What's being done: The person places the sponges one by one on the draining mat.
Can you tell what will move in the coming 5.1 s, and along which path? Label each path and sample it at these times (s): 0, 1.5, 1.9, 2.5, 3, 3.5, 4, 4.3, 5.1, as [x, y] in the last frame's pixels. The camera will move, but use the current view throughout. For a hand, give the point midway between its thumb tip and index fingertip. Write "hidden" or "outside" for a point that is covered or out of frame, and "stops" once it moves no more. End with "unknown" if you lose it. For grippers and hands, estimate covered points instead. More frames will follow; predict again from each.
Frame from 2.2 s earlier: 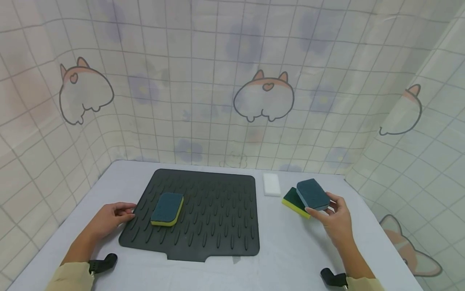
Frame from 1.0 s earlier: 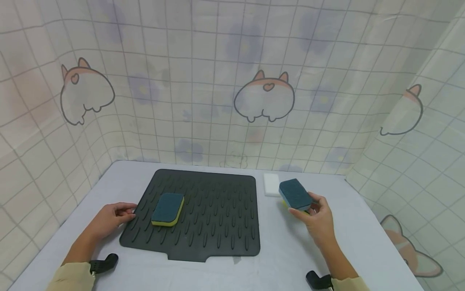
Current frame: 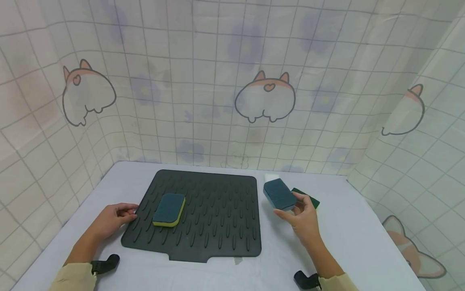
all-blue sponge: [280, 195] [256, 199] [250, 200] [241, 202] [231, 204] [223, 206] [218, 207] [212, 208] [209, 206]
right hand: [280, 199] [258, 203] [253, 203] [244, 205] [234, 206] [227, 207] [221, 208] [217, 208] [213, 206]

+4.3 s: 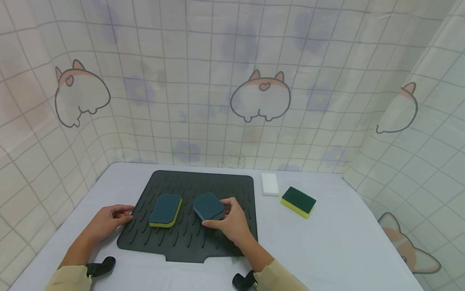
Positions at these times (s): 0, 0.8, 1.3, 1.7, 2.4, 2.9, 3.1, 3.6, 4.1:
all-blue sponge: [209, 208] [206, 206] [205, 208] [204, 209] [203, 212] [200, 212] [199, 212] stops
right hand: [214, 207] [210, 206] [209, 209] [208, 211] [210, 214] [209, 215] stops

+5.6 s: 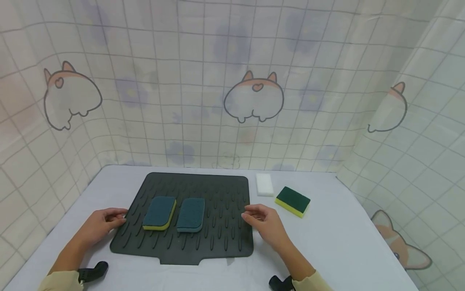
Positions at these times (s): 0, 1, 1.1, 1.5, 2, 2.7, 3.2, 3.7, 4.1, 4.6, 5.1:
right hand: [243, 209] [275, 202] [278, 201] [286, 197] [293, 194] [295, 193] [294, 197] [293, 200] stops

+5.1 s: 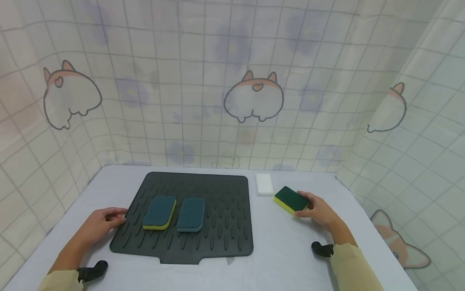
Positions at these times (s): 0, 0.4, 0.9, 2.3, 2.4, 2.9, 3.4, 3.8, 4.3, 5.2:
green and yellow sponge: [291, 200] [291, 201] [291, 200] [292, 200] [292, 200] [292, 200] [293, 202] [294, 203] [290, 206] [283, 208]
right hand: [292, 200] [292, 200] [292, 199] [292, 199] [293, 199] [292, 200] [293, 201] [294, 203] [292, 206] [285, 208]

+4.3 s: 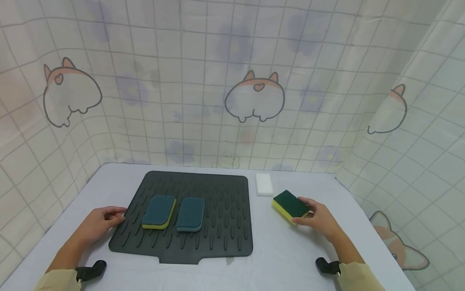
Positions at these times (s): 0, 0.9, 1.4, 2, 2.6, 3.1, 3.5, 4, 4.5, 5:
green and yellow sponge: [291, 206] [283, 209] [277, 208] [270, 209] [261, 209] [253, 209] [247, 208] [242, 206] [238, 207] [235, 208]
right hand: [292, 206] [285, 209] [278, 208] [272, 208] [263, 208] [255, 207] [249, 207] [244, 204] [240, 205] [238, 206]

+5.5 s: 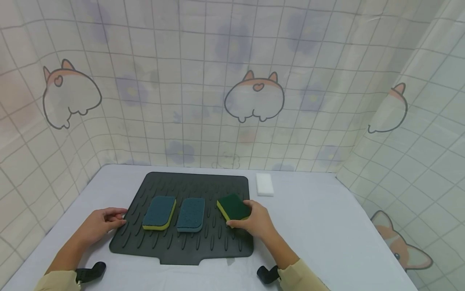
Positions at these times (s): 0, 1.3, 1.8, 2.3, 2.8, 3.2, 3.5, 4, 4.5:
green and yellow sponge: [234, 209] [231, 212] [228, 214] stops
right hand: [237, 209] [238, 214] [236, 216] [234, 219] [234, 221] [235, 220] [238, 212] [244, 201] [251, 193]

